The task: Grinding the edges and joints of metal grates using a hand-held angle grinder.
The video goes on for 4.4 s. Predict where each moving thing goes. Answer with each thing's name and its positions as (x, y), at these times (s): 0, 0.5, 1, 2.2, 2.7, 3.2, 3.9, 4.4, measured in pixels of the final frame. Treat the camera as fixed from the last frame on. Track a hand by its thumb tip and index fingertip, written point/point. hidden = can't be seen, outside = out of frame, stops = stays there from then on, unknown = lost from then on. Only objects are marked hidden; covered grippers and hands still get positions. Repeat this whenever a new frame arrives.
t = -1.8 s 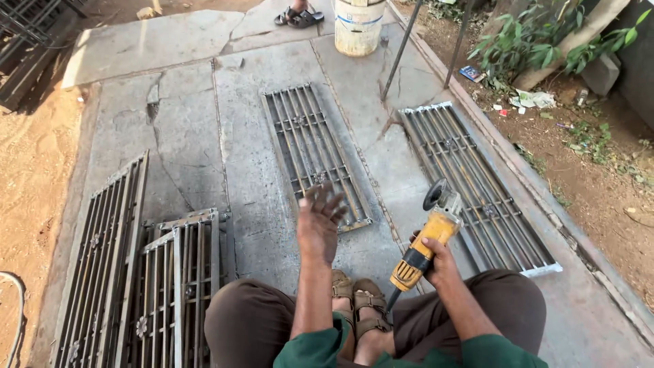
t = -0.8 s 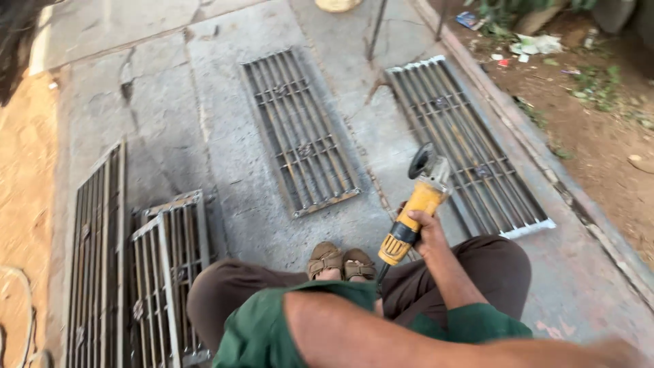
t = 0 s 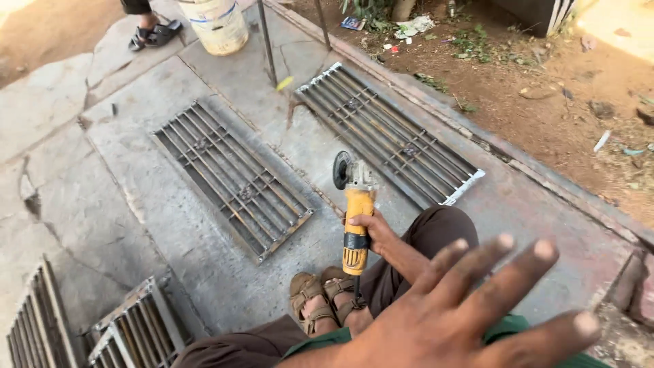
yellow angle grinder: (359, 210) (362, 205) (367, 206) (343, 238) (339, 238) (363, 210) (337, 236) (338, 248)
left hand: outside/(571, 327) (479, 316)/(499, 266) (149, 231)/(163, 195) (309, 203)/(314, 195) (321, 202)/(305, 193) (315, 200)/(299, 194) (279, 205)/(310, 192) (298, 209)/(317, 205)
right hand: (352, 220)/(348, 211) (353, 218)/(349, 210) (358, 219)/(354, 210) (341, 261)/(339, 237) (342, 252)/(339, 223) (352, 228)/(363, 205) (340, 252)/(340, 219) (345, 259)/(338, 229)

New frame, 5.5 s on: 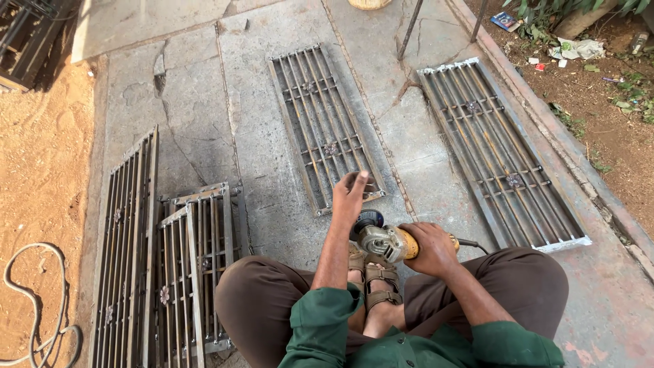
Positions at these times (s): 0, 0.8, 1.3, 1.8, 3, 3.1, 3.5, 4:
yellow angle grinder: (399, 243) (426, 224) (398, 233) (412, 220) (414, 236) (425, 229) (483, 206) (413, 222)
left hand: (367, 176)/(367, 177) (394, 194)/(393, 182) (364, 176)/(370, 171) (374, 179)/(376, 172) (371, 192)/(378, 188) (365, 187)/(376, 192) (380, 199)/(371, 190) (431, 240)/(421, 220)
right hand: (405, 257)/(400, 226) (411, 240)/(420, 219) (392, 256)/(395, 226) (399, 251)/(404, 225) (409, 258)/(399, 231) (414, 251)/(407, 225) (455, 216)/(471, 199) (413, 236)/(422, 208)

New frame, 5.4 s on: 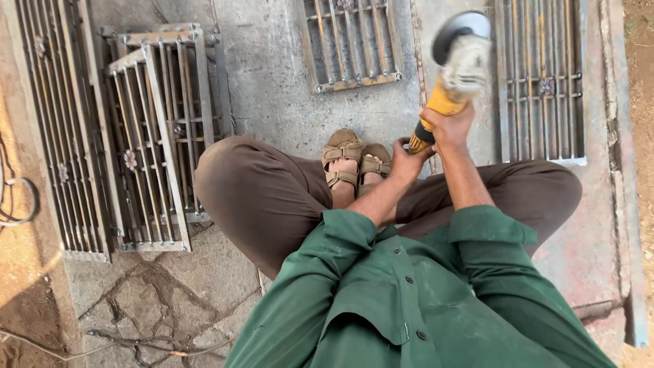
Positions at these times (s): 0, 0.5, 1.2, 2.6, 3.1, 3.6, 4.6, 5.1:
yellow angle grinder: (450, 94) (363, 99) (352, 100) (350, 117) (356, 116) (351, 113) stops
left hand: (433, 147)/(407, 139) (404, 125)/(391, 117) (389, 119)/(381, 114) (392, 133)/(381, 122) (394, 137)/(384, 126) (391, 127)/(380, 117) stops
right hand: (425, 108)/(439, 94) (365, 118)/(374, 90) (354, 120)/(357, 89) (356, 133)/(362, 105) (357, 133)/(366, 107) (354, 133)/(359, 101) stops

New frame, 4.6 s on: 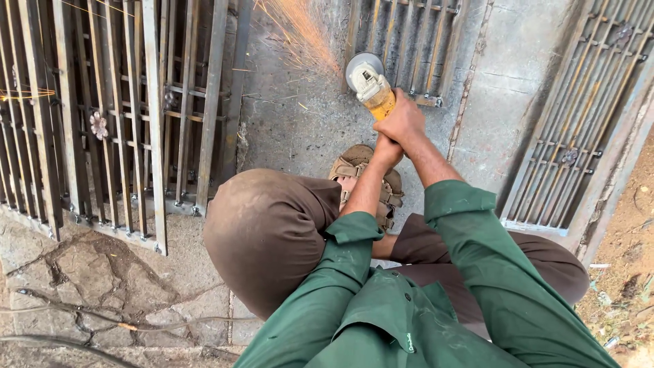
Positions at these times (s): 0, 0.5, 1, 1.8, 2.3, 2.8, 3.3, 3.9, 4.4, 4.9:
yellow angle grinder: (379, 101) (377, 102) (379, 100) (380, 100) (378, 101) (378, 102) (378, 102) (375, 96) (384, 94) (380, 116)
left hand: (417, 135)/(408, 116) (415, 135)/(408, 114) (416, 136)/(407, 118) (417, 135)/(410, 115) (417, 135)/(409, 118) (416, 136)/(407, 118) (410, 135)/(403, 118) (413, 117)/(416, 103) (420, 119)/(420, 105) (409, 151)/(404, 133)
right hand: (377, 128)/(394, 92) (376, 127)/(395, 90) (378, 126)/(396, 91) (377, 125)/(396, 91) (377, 127)/(395, 90) (377, 127)/(394, 92) (373, 127)/(390, 91) (369, 120)/(388, 95) (378, 124)/(400, 93) (372, 143)/(392, 116)

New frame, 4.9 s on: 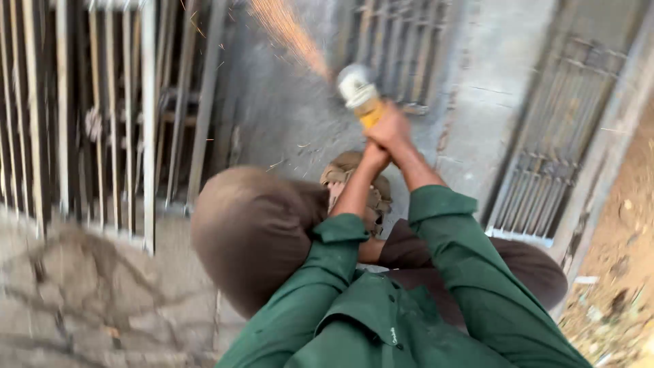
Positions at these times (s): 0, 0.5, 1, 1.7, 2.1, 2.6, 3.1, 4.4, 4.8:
yellow angle grinder: (368, 108) (364, 101) (382, 103) (369, 102) (369, 102) (371, 101) (368, 102) (375, 77) (364, 80)
left hand: (399, 141)/(394, 125) (401, 132)/(394, 115) (404, 144)/(398, 130) (398, 138)/(392, 123) (398, 138)/(392, 122) (400, 138)/(395, 127) (398, 140)/(397, 133) (404, 120)/(401, 98) (413, 104)/(413, 87)
right hand: (362, 134)/(379, 108) (362, 125)/(378, 95) (369, 126)/(388, 102) (363, 123)/(380, 96) (363, 124)/(379, 97) (364, 123)/(380, 94) (362, 127)/(375, 102) (368, 105)/(390, 74) (366, 106)/(382, 81)

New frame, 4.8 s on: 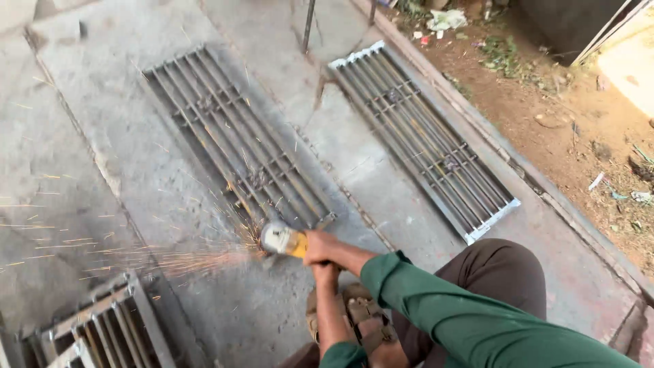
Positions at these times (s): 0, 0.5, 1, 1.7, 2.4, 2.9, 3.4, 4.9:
yellow angle grinder: (293, 243) (312, 217) (308, 255) (306, 257) (305, 258) (313, 250) (317, 247) (317, 243)
left hand: (336, 231)/(328, 221) (347, 234)/(340, 224) (344, 258)/(335, 249) (346, 256)/(334, 247) (346, 258)/(331, 248) (351, 257)/(337, 246) (356, 261)/(349, 253) (357, 259)/(348, 247)
right hand: (307, 258)/(306, 233) (318, 256)/(319, 234) (318, 275)/(314, 244) (315, 274)/(308, 244) (316, 274)/(309, 244) (319, 268)/(316, 240) (320, 265)/(319, 239) (323, 262)/(324, 240)

